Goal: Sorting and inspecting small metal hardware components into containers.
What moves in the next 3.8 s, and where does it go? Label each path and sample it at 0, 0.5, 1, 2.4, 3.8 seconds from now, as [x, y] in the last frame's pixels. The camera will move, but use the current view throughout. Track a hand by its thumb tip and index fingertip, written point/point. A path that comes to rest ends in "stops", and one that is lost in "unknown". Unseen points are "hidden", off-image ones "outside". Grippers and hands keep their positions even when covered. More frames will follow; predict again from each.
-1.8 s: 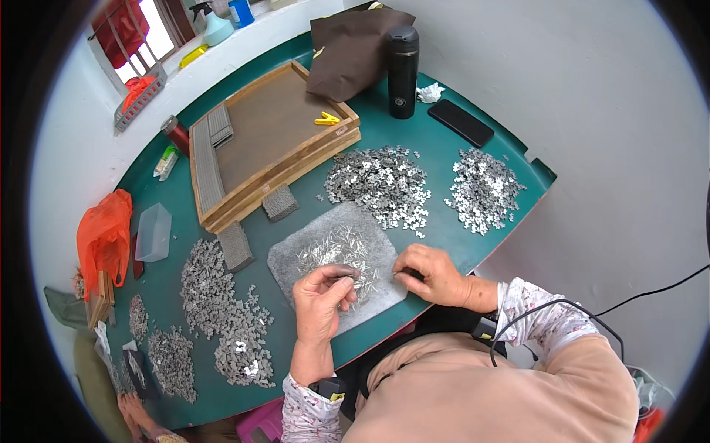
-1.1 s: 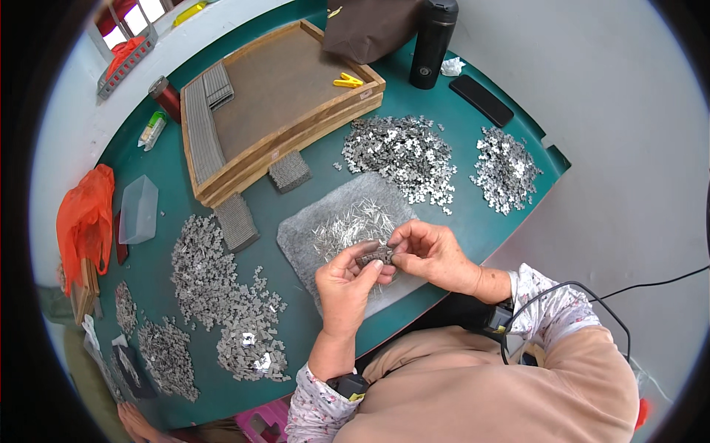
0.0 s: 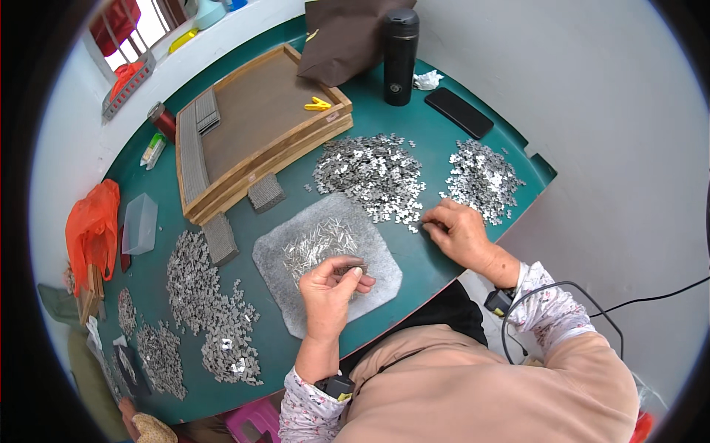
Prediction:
metal link watch band: [349, 269] [325, 262] [330, 266] [334, 266] [328, 266]
left hand: [360, 269]/[362, 262] [335, 265]/[335, 255] [341, 267]/[339, 252] [345, 265]/[325, 236] [341, 262]/[325, 236]
right hand: [431, 226]/[428, 221] [418, 238]/[416, 230] [399, 252]/[392, 248] [360, 261]/[356, 254] [369, 254]/[365, 244]

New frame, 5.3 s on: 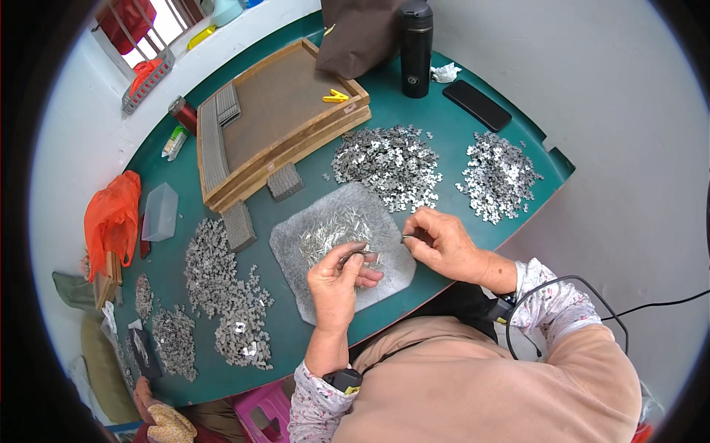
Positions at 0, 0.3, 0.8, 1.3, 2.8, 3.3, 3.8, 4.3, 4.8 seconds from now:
left hand: [360, 255]/[362, 243] [354, 257]/[354, 243] [355, 241]/[361, 239] [354, 243]/[362, 239] [354, 245]/[360, 242] [356, 246]/[362, 244] [360, 247]/[365, 244] [359, 246]/[364, 240] [366, 251]/[371, 246]
right hand: [411, 243]/[412, 234] [433, 241]/[436, 234] [427, 232]/[429, 227] [416, 217]/[417, 211] [414, 215]/[408, 207] [424, 231]/[420, 226] [406, 235]/[406, 226] [377, 245]/[371, 232] [401, 226]/[396, 219]

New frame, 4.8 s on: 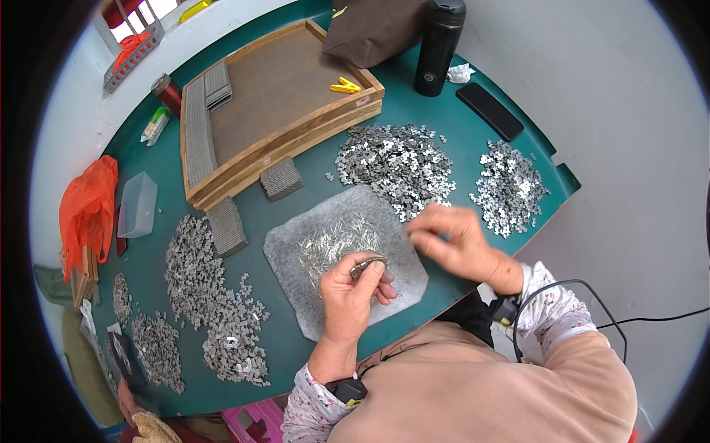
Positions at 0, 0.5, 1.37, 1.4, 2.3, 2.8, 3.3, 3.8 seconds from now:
metal link watch band: [367, 264] [359, 258] [356, 267] [356, 268] [345, 273] [345, 272] [348, 278] [352, 279]
left hand: [378, 264]/[382, 259] [369, 258]/[374, 252] [369, 263]/[372, 257] [370, 265]/[372, 259] [360, 271]/[362, 265] [356, 271]/[359, 264] [358, 276]/[361, 268] [361, 277]/[366, 269]
right hand: [417, 239]/[411, 231] [415, 227]/[420, 218] [406, 250]/[402, 239] [406, 251]/[401, 240] [398, 220]/[392, 214] [388, 232]/[385, 224] [373, 267]/[370, 261] [370, 267]/[369, 264]

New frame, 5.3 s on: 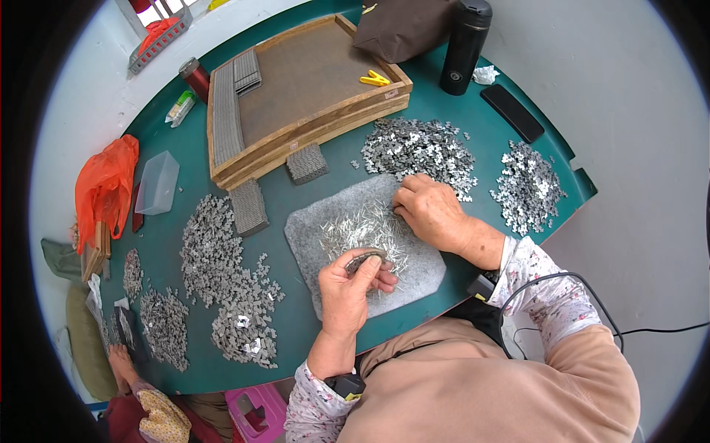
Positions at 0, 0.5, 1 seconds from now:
right hand: [402, 210]/[402, 205] [410, 233]/[408, 224] [386, 247]/[383, 242]

